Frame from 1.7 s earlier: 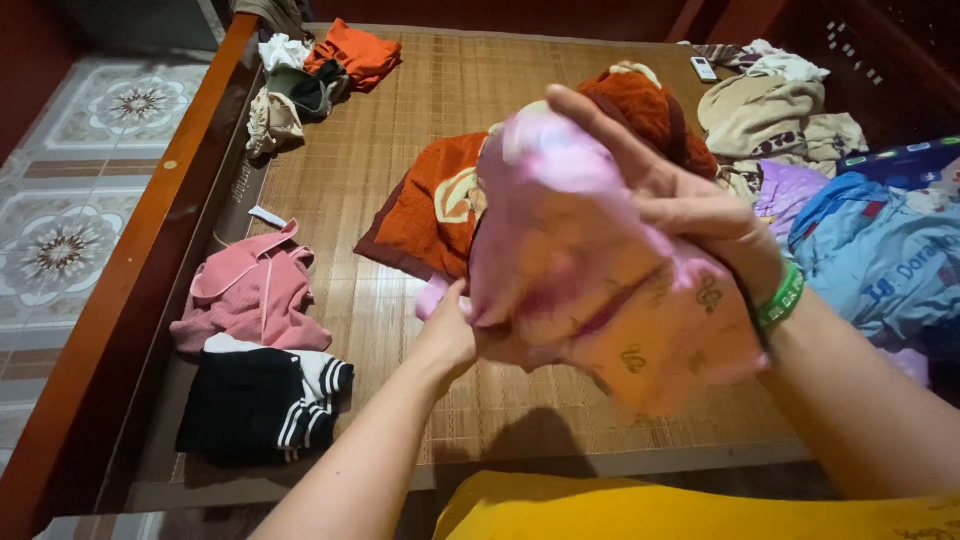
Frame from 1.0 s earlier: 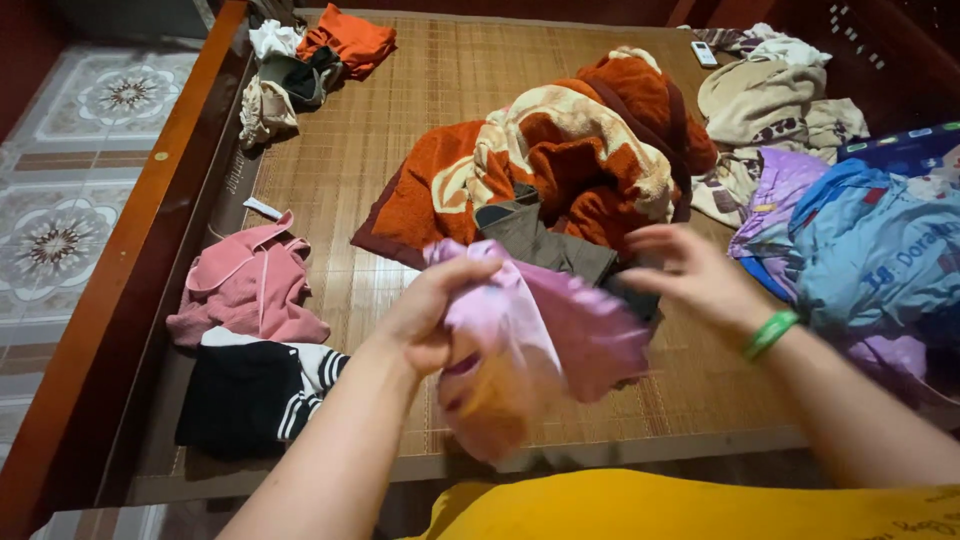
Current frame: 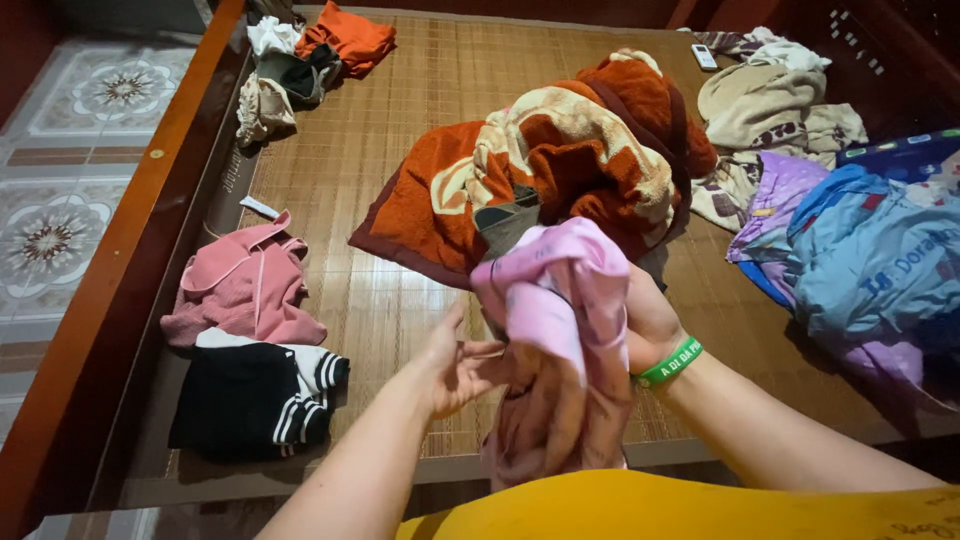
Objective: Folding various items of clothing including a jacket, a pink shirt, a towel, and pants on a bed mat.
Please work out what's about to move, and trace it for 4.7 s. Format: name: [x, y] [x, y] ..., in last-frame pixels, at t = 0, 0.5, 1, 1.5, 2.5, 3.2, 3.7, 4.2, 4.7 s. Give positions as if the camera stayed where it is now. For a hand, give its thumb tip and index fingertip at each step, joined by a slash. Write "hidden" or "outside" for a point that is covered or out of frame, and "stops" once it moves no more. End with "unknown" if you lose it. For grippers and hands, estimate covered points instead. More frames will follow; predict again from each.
light pink patterned satin shirt: [558, 330] [519, 308] [481, 326] [532, 328] [552, 252] [533, 350] [540, 310] [517, 308] [533, 296]
left hand: [463, 301]/[504, 345] [458, 255]/[470, 259] [495, 226]/[507, 221] [515, 305]/[517, 279] [450, 254]/[469, 249] [487, 274]/[505, 275] [550, 226]/[562, 201] [531, 214]/[528, 218] [523, 292]/[537, 272]
right hand: [586, 237]/[544, 241] [611, 267]/[563, 265] [541, 299]/[547, 247] [554, 229]/[537, 239] [653, 154]/[606, 128] [666, 290]/[623, 301] [564, 240]/[577, 223] [573, 219]/[535, 224] [599, 201]/[582, 202]

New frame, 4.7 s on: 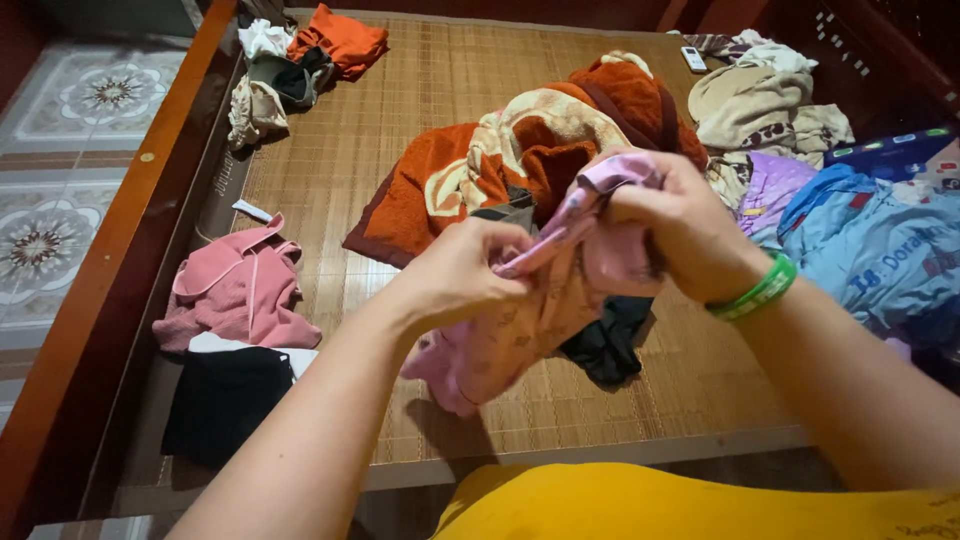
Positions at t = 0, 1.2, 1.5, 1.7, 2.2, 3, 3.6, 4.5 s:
light pink patterned satin shirt: [533, 293] [559, 314] [526, 270] [520, 215] [427, 281] [442, 326] [445, 338] [338, 295]
left hand: [521, 289]/[535, 268] [516, 243]/[542, 247] [490, 286]/[505, 265] [480, 234]/[495, 185] [473, 362]/[483, 335] [468, 416]/[450, 354] [419, 340]/[424, 340] [306, 277]/[289, 292]
right hand: [599, 197]/[581, 198] [622, 210]/[601, 209] [580, 178]/[558, 181] [589, 137]/[570, 129] [516, 303]/[497, 303] [513, 408]/[472, 356] [486, 334]/[482, 343] [370, 276]/[365, 284]

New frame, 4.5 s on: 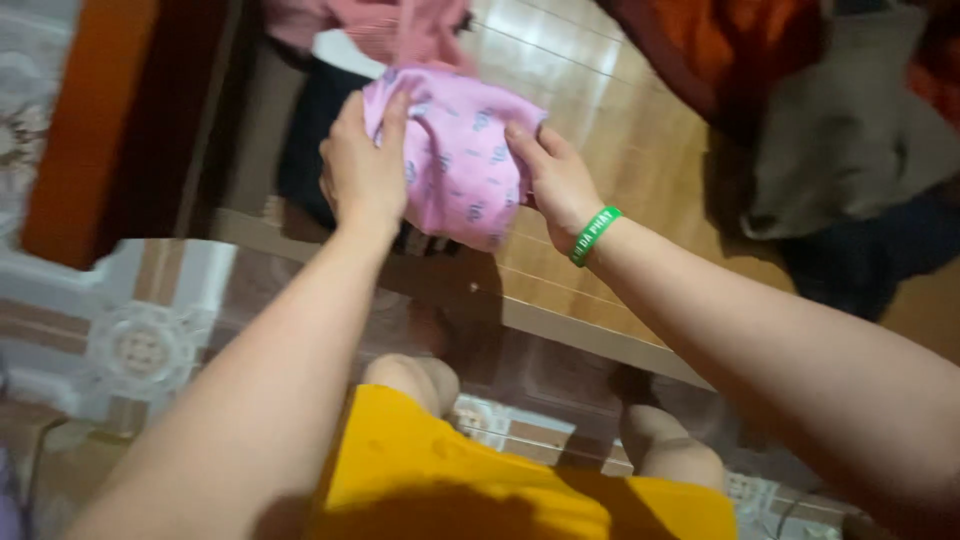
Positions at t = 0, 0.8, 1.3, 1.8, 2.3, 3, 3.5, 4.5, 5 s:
light pink patterned satin shirt: [454, 154] [345, 125] hidden hidden hidden hidden hidden hidden hidden
salmon pink ribbed garment: [375, 27] [375, 27] [501, 25] [811, 220] outside [844, 436] outside outside outside
left hand: [408, 96]/[374, 102] [440, 195]/[424, 136] [412, 26]/[476, 58] [870, 304]/[822, 225] outside [794, 297]/[775, 293] unknown
right hand: [515, 127]/[500, 130] [492, 100]/[480, 93] [714, 44]/[692, 67] outside/[910, 277] outside outside outside outside outside

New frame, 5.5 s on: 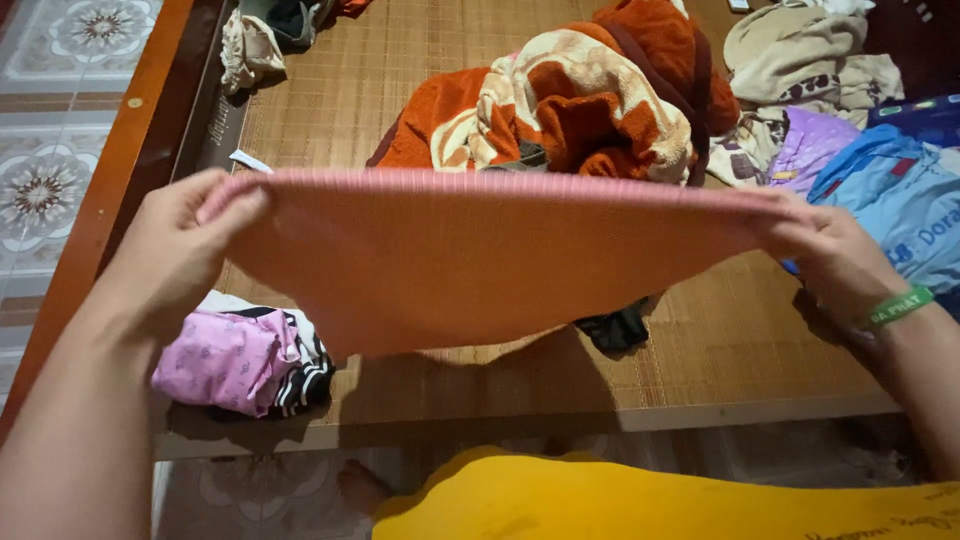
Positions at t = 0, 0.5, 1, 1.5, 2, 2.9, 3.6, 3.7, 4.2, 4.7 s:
salmon pink ribbed garment: [487, 247] [502, 325] [484, 278] [466, 196] [433, 311] [382, 277] [266, 299] [257, 293] [276, 307] [284, 327]
left hand: [268, 212]/[275, 203] [538, 215]/[521, 238] [431, 225]/[459, 211] [362, 217]/[379, 172] [410, 352]/[411, 355] [377, 292]/[326, 272] [249, 312]/[214, 278] [261, 309]/[239, 293] [317, 343]/[301, 308] [419, 336]/[412, 285]
right hand: [761, 235]/[732, 211] [559, 226]/[515, 252] [583, 279]/[569, 257] [583, 204]/[560, 183] [541, 314]/[534, 313] [462, 294]/[476, 260] [336, 317]/[370, 273] [343, 317]/[347, 252] [360, 356]/[331, 316] [599, 299]/[632, 291]

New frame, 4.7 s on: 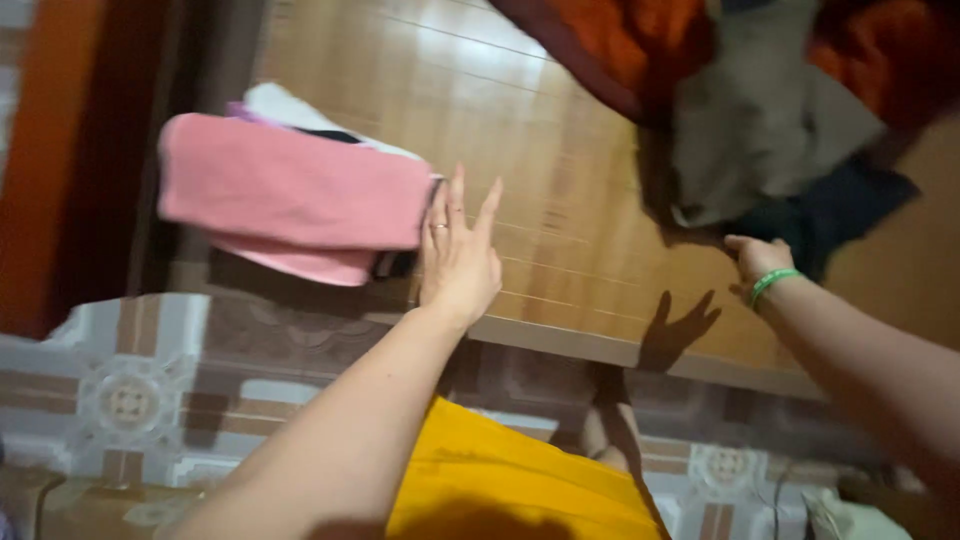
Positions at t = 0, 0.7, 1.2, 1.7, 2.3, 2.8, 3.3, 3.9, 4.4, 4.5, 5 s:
black garment: [833, 210] [786, 190] [834, 237] outside outside outside outside outside outside outside outside
left hand: [482, 251]/[493, 175] [646, 276]/[649, 212] [691, 254]/[636, 228] [871, 208]/[867, 227] outside outside/[816, 205] outside outside outside outside outside
right hand: [729, 242]/[776, 242] [735, 209]/[783, 202] [774, 202]/[766, 210] [843, 338]/[836, 357] outside outside outside unknown

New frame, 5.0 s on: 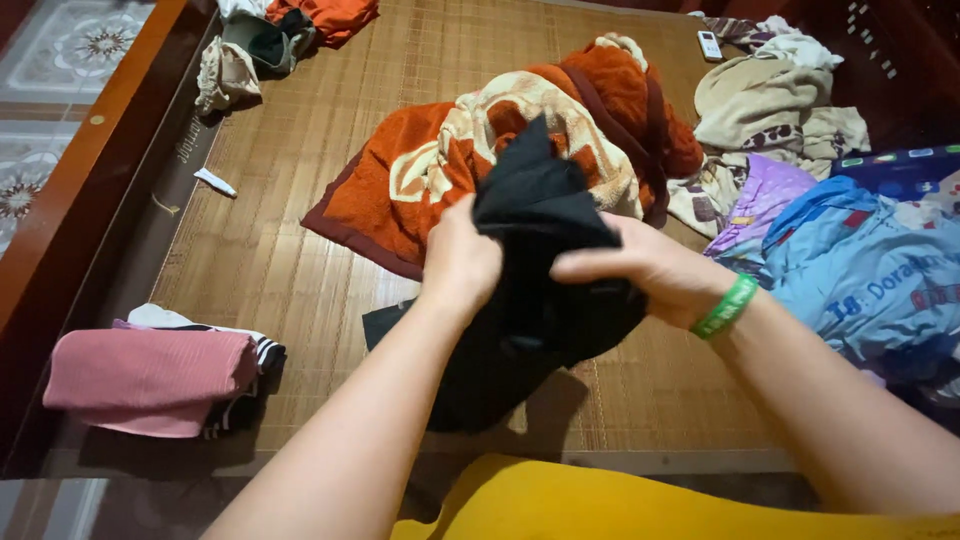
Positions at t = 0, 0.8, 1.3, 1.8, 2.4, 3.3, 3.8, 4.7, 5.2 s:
black garment: [525, 285] [535, 281] [532, 300] [532, 304] [526, 292] [546, 281] [546, 298] [500, 254] [502, 277]
left hand: [492, 223]/[493, 201] [539, 251]/[513, 217] [551, 248]/[544, 223] [542, 252]/[533, 235] [517, 213]/[535, 225] [512, 172]/[575, 188] [538, 210]/[578, 225] [507, 174]/[549, 176] [516, 216]/[512, 242]
right hand: [563, 266]/[540, 236] [581, 236]/[574, 223] [582, 243]/[568, 215] [567, 255]/[551, 232] [600, 212]/[572, 218] [651, 158]/[578, 149] [603, 182]/[548, 200] [578, 205]/[573, 192] [629, 187]/[587, 186]

